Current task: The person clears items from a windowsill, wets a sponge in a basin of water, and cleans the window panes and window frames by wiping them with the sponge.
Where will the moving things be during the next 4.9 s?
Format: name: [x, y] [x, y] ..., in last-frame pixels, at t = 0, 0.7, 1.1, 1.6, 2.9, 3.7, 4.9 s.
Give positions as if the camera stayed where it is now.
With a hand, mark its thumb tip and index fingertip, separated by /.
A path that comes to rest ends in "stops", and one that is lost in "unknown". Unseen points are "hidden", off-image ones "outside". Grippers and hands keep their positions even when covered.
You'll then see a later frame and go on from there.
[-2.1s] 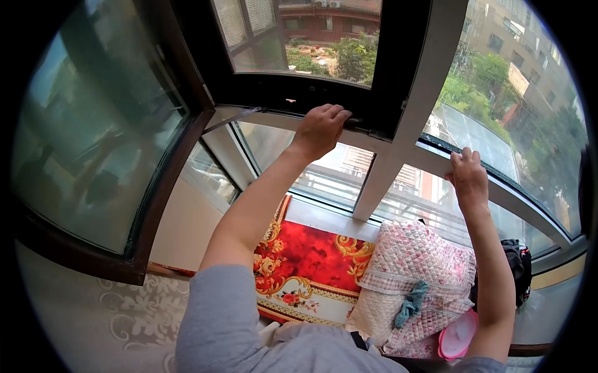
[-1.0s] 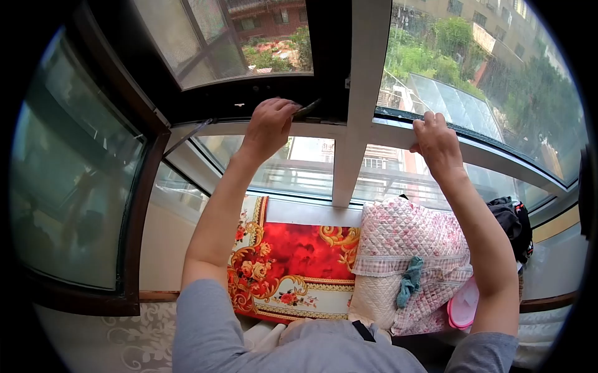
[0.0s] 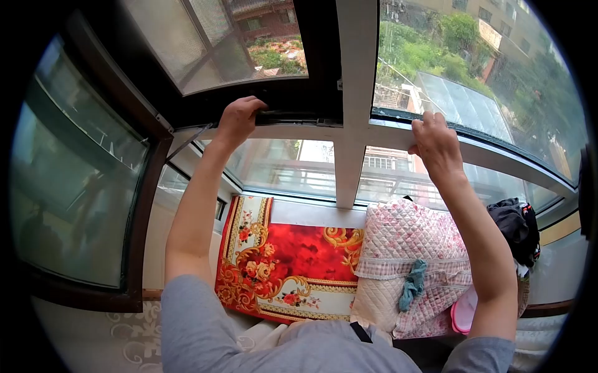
green scouring sponge pad: [263, 115] [213, 118] [211, 119] [210, 120] [197, 121] [201, 120] [312, 121]
left hand: [258, 110]/[266, 106] [202, 119]/[208, 116] [185, 121]/[188, 121] [196, 124]/[203, 118] [190, 123]/[192, 120] [188, 127]/[192, 125] [316, 119]/[318, 114]

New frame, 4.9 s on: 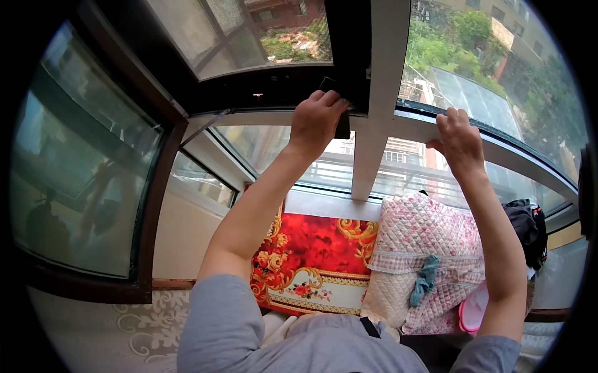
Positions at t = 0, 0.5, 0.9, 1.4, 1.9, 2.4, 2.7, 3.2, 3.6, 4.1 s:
green scouring sponge pad: [337, 109] [284, 105] [320, 102] [208, 93] [203, 124] [185, 125] [187, 124] [187, 126] [207, 123] [203, 127]
left hand: [341, 107]/[343, 102] [277, 109]/[281, 105] [307, 120]/[311, 115] [202, 91]/[204, 88] [200, 110]/[202, 110] [184, 108]/[183, 108] [190, 106]/[190, 104] [190, 104]/[191, 104] [207, 112]/[210, 111] [201, 115]/[205, 114]

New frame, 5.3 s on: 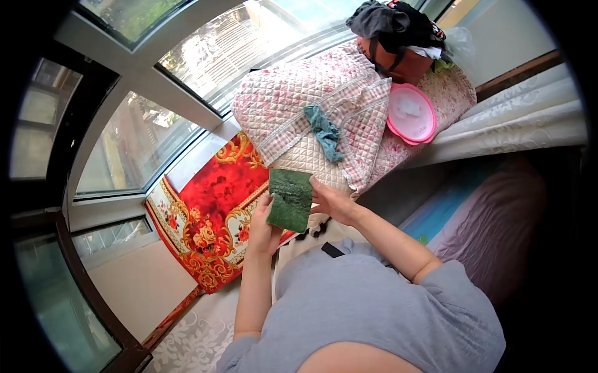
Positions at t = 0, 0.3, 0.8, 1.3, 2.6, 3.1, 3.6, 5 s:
green scouring sponge pad: [290, 200] [346, 203] [416, 116] [408, 116] [416, 111] [419, 114] [429, 106] [447, 34]
left hand: [274, 197]/[280, 187] [332, 206]/[338, 204] [366, 164]/[364, 161] [388, 162]/[384, 159] [427, 143]/[421, 141] [425, 148]/[419, 146] [422, 131]/[416, 128] [415, 109]/[404, 108]
right hand: [311, 176]/[296, 184] [365, 179]/[346, 180] [422, 103]/[416, 102] [411, 121]/[410, 113] [413, 108]/[407, 105] [407, 99]/[409, 110] [415, 85]/[422, 97] [456, 32]/[448, 27]

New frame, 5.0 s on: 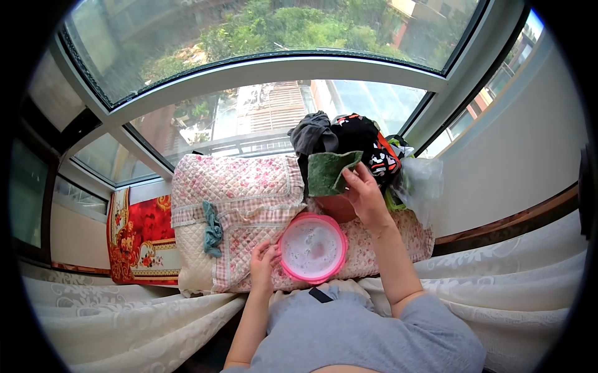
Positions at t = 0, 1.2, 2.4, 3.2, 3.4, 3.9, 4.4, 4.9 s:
green scouring sponge pad: [331, 173] [443, 84] [418, 79] [276, 58] [208, 73] [115, 111] [155, 95] [333, 63]
left hand: [272, 248]/[269, 241] [282, 248]/[278, 242] [278, 245]/[276, 242] [261, 266]/[262, 262] [244, 286]/[245, 281] [222, 294]/[224, 289] [210, 279]/[213, 275] [229, 281]/[232, 277]
right hand: [349, 170]/[345, 162] [428, 76]/[437, 73] [405, 85]/[417, 74] [272, 73]/[269, 57] [216, 83]/[198, 72] [124, 122]/[113, 120] [166, 109]/[152, 108] [343, 78]/[322, 75]

